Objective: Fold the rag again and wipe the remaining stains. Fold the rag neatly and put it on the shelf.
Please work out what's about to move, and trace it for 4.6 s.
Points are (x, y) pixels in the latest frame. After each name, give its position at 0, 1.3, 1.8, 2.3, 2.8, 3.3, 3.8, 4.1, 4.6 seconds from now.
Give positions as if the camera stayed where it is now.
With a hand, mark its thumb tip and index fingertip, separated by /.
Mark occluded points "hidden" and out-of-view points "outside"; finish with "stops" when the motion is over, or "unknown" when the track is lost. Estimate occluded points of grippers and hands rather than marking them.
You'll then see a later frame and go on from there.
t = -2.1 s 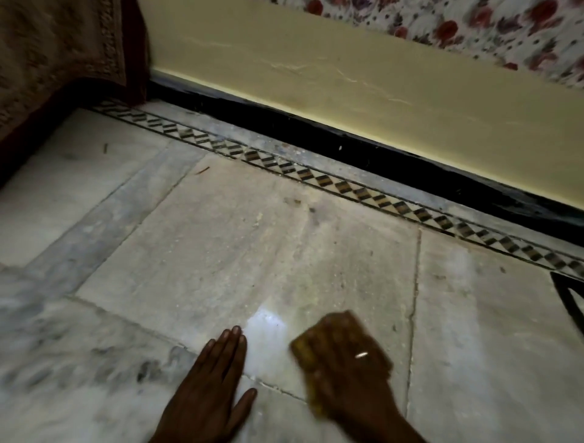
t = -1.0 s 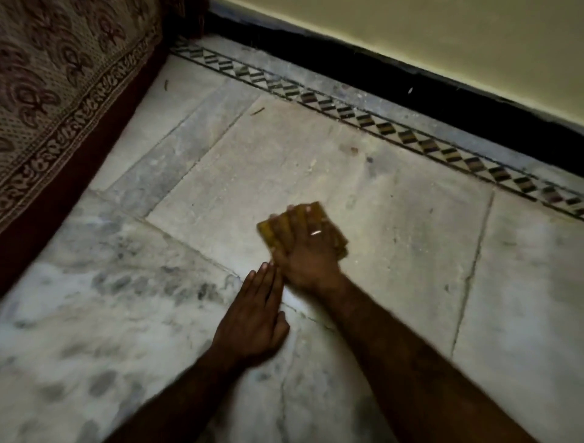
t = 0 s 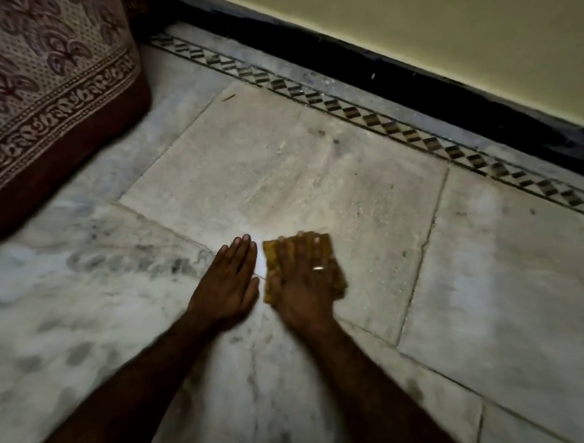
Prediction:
yellow patterned rag: (303, 268) outside (361, 365) (441, 283) outside hidden hidden hidden hidden
left hand: (255, 277)/(250, 247) (382, 329)/(369, 288) (377, 321)/(365, 281) (476, 274)/(407, 219) outside unknown
right hand: (277, 270)/(286, 243) outside (330, 370)/(332, 336) (450, 274)/(406, 248) outside unknown

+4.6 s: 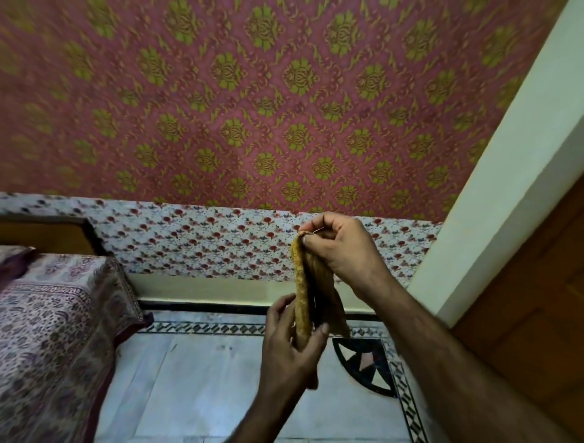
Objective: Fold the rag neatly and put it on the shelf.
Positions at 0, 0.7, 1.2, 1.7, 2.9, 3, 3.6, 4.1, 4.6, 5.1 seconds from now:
yellow patterned rag: (313, 292) (308, 342) (300, 337) (320, 329) (296, 341) (290, 342) (337, 392) outside hidden hidden
left hand: (328, 325)/(317, 304) (293, 309)/(305, 301) (251, 300)/(244, 283) (300, 317)/(313, 311) (276, 293)/(277, 290) (275, 295)/(276, 291) (310, 345)/(316, 347) outside unknown
right hand: (304, 237)/(301, 234) (303, 302)/(300, 296) (321, 300)/(315, 269) (347, 296)/(327, 295) (307, 326)/(313, 310) (307, 331)/(310, 318) (372, 357)/(367, 354) outside unknown

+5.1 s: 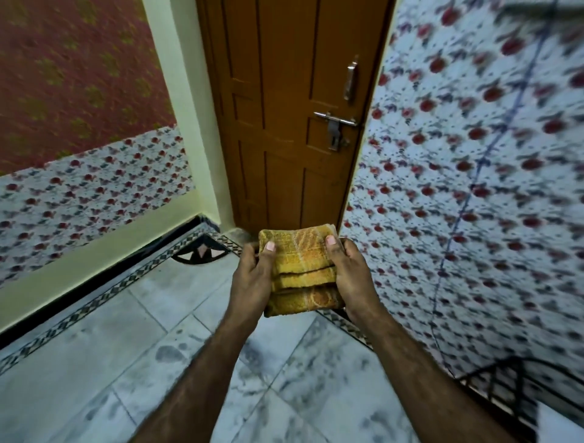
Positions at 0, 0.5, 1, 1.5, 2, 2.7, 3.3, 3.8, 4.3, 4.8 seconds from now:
yellow patterned rag: (300, 270) (440, 323) outside outside outside outside outside outside outside outside
left hand: (270, 238)/(274, 245) (407, 279)/(405, 285) (551, 380)/(543, 380) outside outside outside outside outside outside outside
right hand: (328, 235)/(321, 246) (483, 284)/(462, 289) outside outside outside outside outside outside outside outside

